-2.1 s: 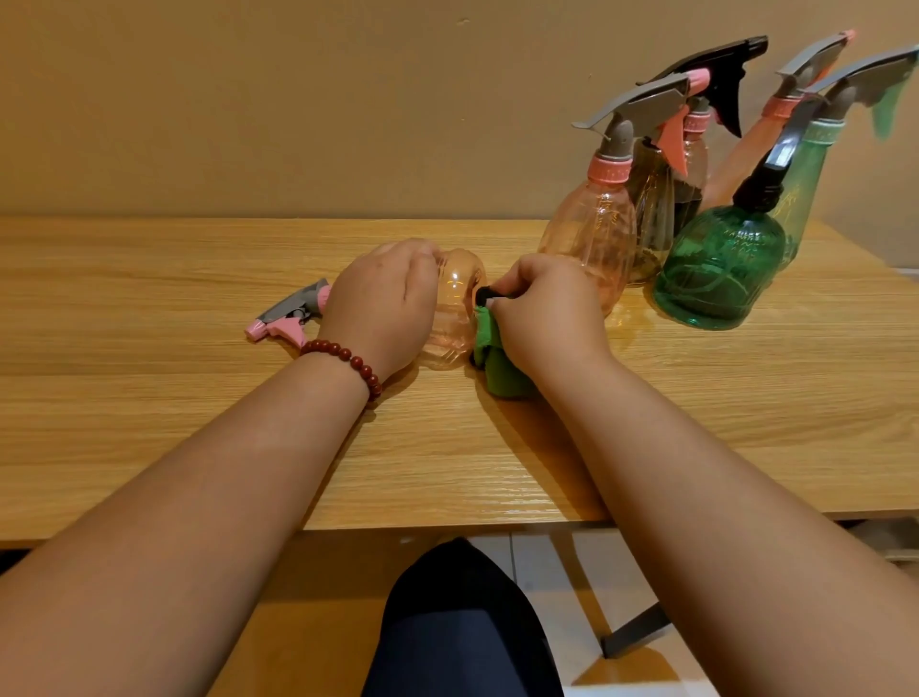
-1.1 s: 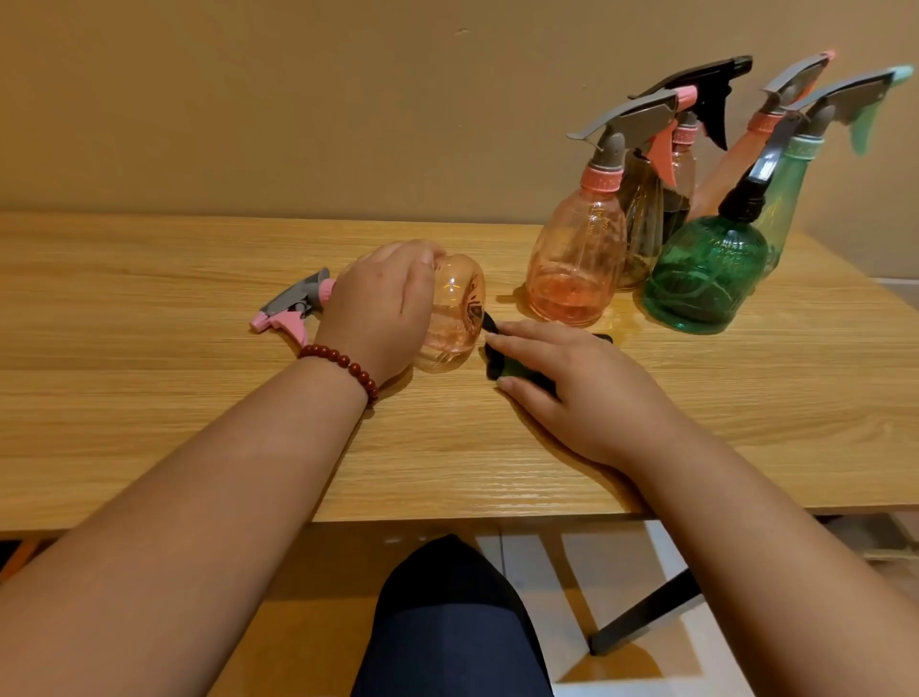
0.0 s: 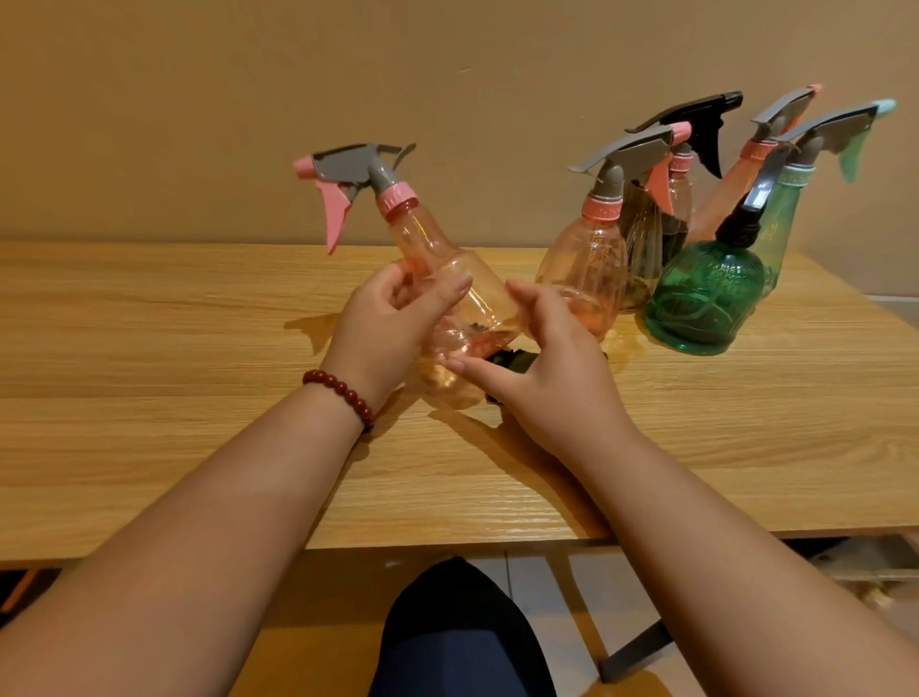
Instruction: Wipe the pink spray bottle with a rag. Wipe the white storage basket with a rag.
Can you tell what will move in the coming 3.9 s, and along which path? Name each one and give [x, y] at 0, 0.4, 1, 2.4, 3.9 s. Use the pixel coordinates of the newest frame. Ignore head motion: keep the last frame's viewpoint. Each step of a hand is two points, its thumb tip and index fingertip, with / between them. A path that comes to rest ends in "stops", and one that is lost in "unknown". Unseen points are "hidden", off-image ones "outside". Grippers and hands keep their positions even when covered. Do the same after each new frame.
slim-necked pink spray bottle: [457, 287] [425, 282] [439, 291] [448, 281] [448, 281]
green rag with black trim: [514, 362] [510, 383] [520, 390] [504, 393] outside
left hand: [474, 278]/[454, 268] [472, 290]/[402, 245] [462, 316]/[429, 276] [459, 357]/[453, 349] outside/[900, 332]
right hand: [446, 362]/[501, 280] [479, 382]/[484, 341] [502, 395]/[490, 336] [508, 416]/[486, 373] outside

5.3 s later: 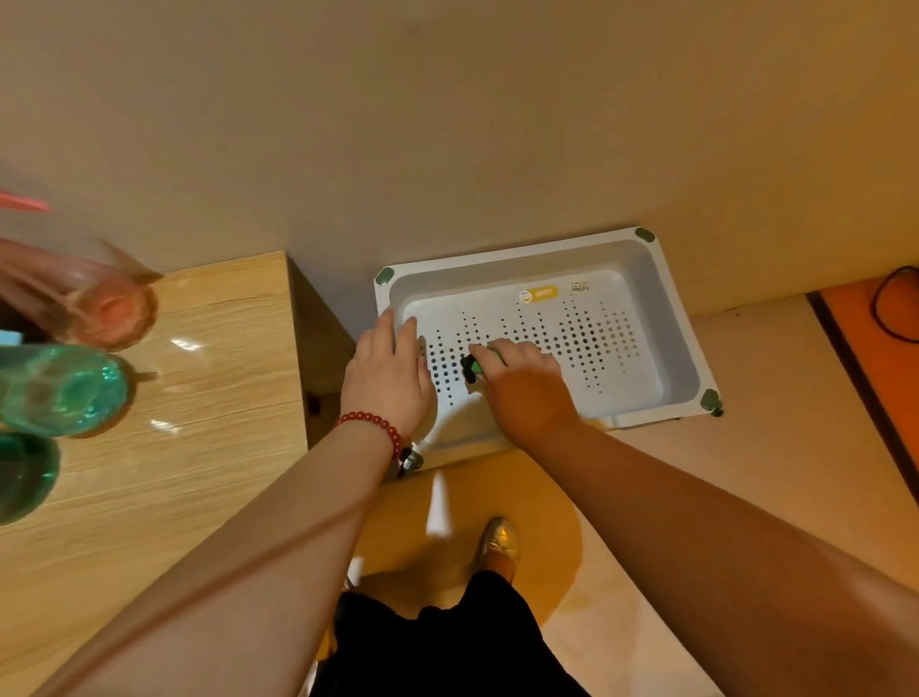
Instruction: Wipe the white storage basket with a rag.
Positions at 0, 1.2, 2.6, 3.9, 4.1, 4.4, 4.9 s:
green rag with black trim: [481, 364] [488, 300] [538, 299] [432, 327] [449, 357] [449, 364] [461, 407]
left hand: [419, 356]/[409, 318] [409, 335]/[386, 290] [402, 338]/[385, 289] [399, 341]/[383, 292] [405, 330]/[386, 290] [401, 366]/[383, 323] [405, 361]/[385, 319]
right hand: [488, 406]/[480, 366] [465, 333]/[466, 294] [504, 313]/[524, 282] [428, 359]/[404, 327] [438, 394]/[418, 365] [426, 405]/[415, 371] [428, 441]/[420, 421]

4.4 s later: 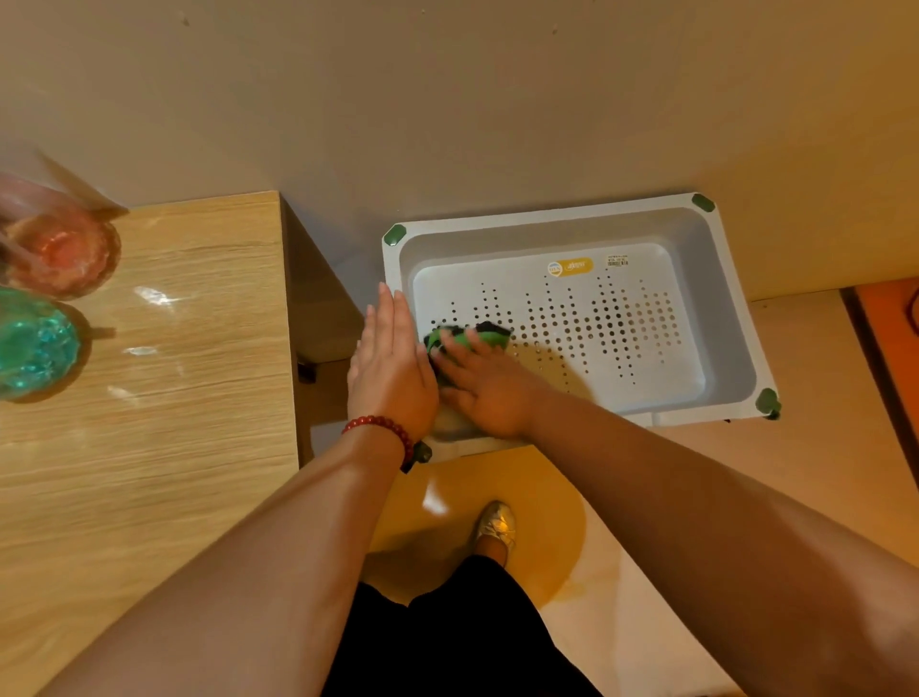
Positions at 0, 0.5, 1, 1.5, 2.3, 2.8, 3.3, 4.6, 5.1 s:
green rag with black trim: [467, 342] [476, 390] [496, 381] [550, 340] [628, 274] [601, 275] [554, 295] [522, 309] [442, 293]
left hand: [412, 342]/[394, 289] [417, 335]/[396, 284] [421, 339]/[398, 285] [461, 314]/[427, 257] [456, 312]/[427, 264] [463, 315]/[436, 269] [461, 316]/[436, 268] [380, 300]/[354, 245] [351, 300]/[333, 247]
right hand: [438, 388]/[427, 347] [439, 431]/[430, 406] [464, 419]/[460, 385] [508, 360]/[525, 324] [586, 269]/[622, 244] [556, 276]/[593, 247] [515, 313]/[543, 270] [517, 358]/[493, 315] [457, 361]/[428, 305]

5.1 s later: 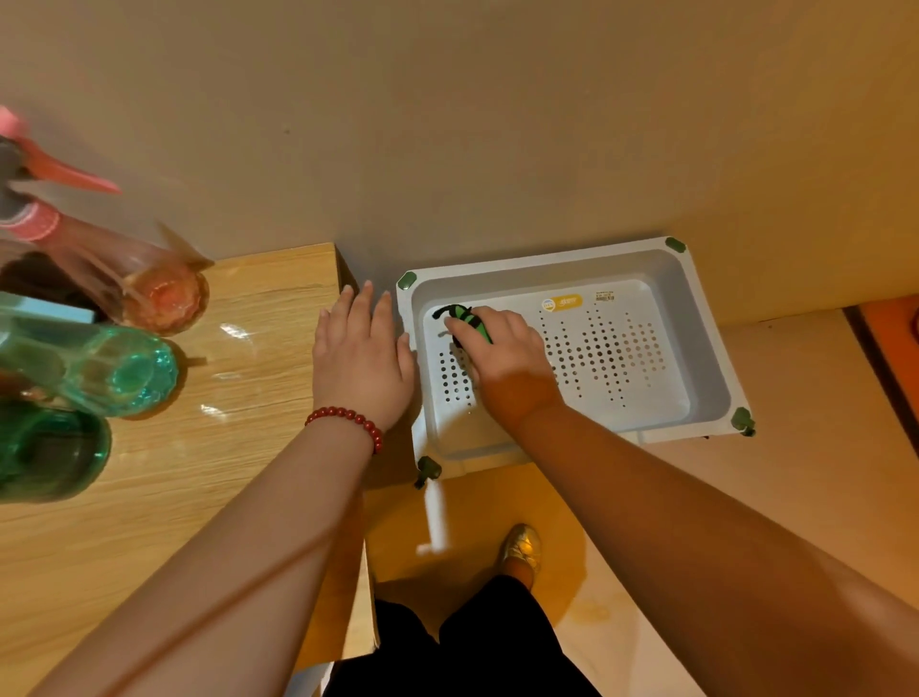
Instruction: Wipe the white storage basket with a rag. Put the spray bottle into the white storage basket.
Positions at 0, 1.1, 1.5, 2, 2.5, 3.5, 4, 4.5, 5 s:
green rag with black trim: [467, 322] [306, 321] [261, 328] [282, 345] stops
round dark green spray bottle: [50, 451] [50, 451] [50, 451] [50, 451] [54, 431] [351, 341] [450, 308] [463, 308] [460, 311]
light teal spray bottle: [108, 369] [108, 369] [108, 369] [108, 369] [122, 364] [495, 308] [551, 310] [540, 303] [535, 300]
left hand: [398, 329]/[382, 287] [168, 480]/[159, 419] [30, 522]/[46, 453] outside [24, 473]/outside [382, 377]/[299, 305] [488, 329]/[424, 276] [491, 323]/[436, 282] [485, 328]/[428, 291]
right hand: [484, 379]/[458, 332] [206, 374]/[199, 324] [82, 391]/[138, 348] outside/[61, 333] [7, 406]/[64, 349] [460, 329]/[512, 281] [532, 321]/[566, 279] [524, 313]/[552, 284] [517, 318]/[563, 280]

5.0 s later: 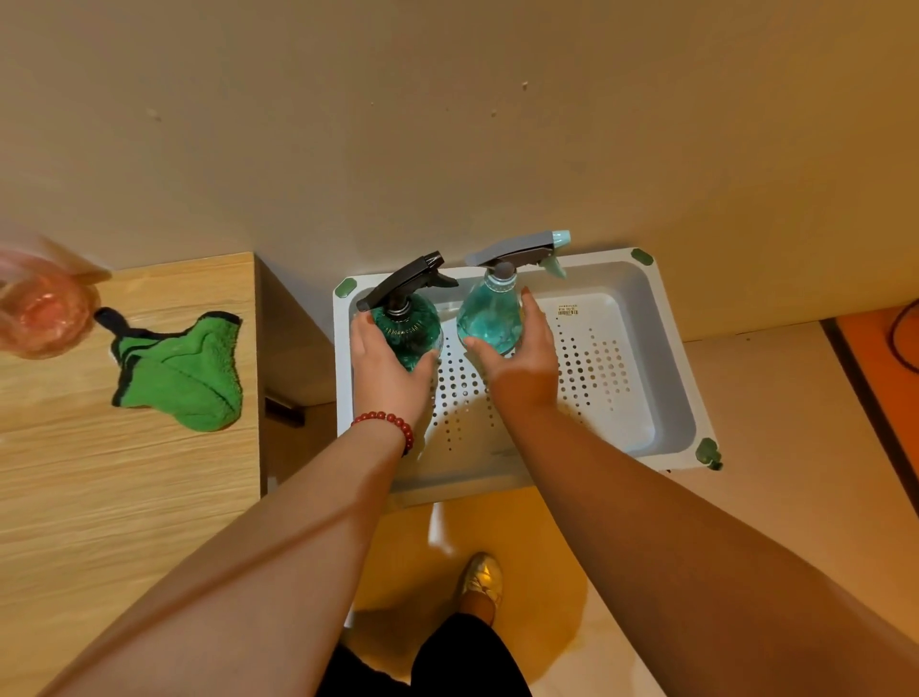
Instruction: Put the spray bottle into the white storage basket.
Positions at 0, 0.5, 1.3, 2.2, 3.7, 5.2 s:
amber spray bottle with black trigger: outside outside outside outside outside [420, 404]
conical pink spray bottle: [37, 308] [37, 308] [37, 308] [37, 308] [21, 334] [506, 391]
left hand: [431, 348]/[367, 305] [425, 350]/[354, 303] [79, 498]/[82, 438] outside outside [451, 424]/[390, 382]
right hand: [465, 337]/[518, 295] [474, 371]/[504, 336] [187, 472]/[174, 402] outside outside [478, 409]/[513, 375]

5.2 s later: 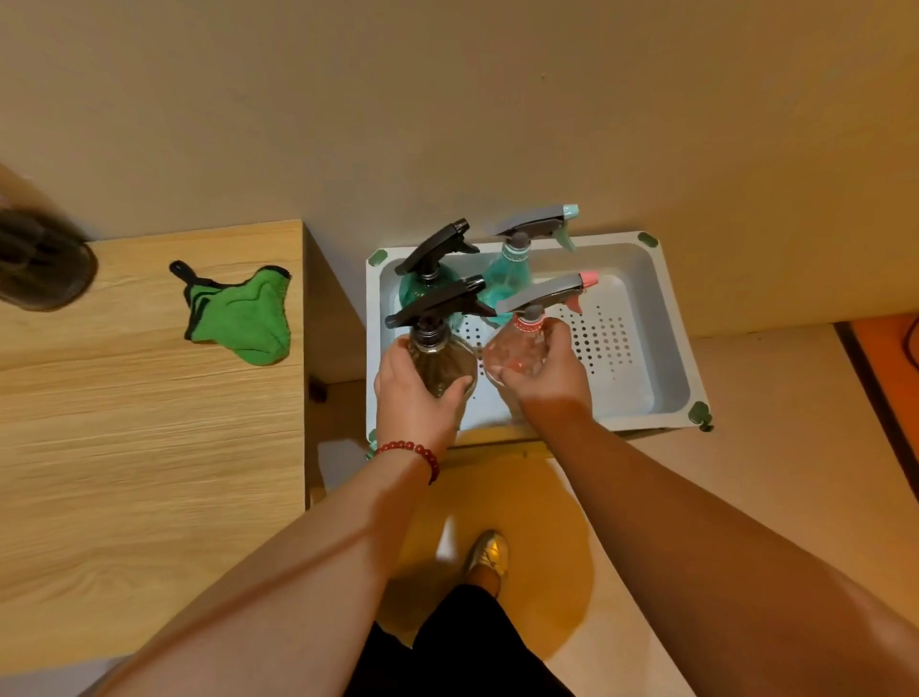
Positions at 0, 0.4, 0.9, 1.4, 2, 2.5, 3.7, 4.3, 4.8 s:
dark spray bottle with pink collar: [40, 262] [40, 262] [40, 262] [40, 262] [40, 262] [40, 262] [45, 252] [71, 275] [201, 330]
left hand: [467, 374]/[415, 337] [459, 375]/[413, 340] [458, 379]/[409, 341] [428, 417]/[414, 393] [190, 414]/[201, 382] outside outside outside [22, 434]/outside
right hand: [492, 362]/[524, 333] [489, 361]/[519, 337] [491, 368]/[536, 340] [487, 412]/[496, 402] [297, 433]/[299, 420] outside/[30, 370] outside outside [36, 392]/[143, 292]

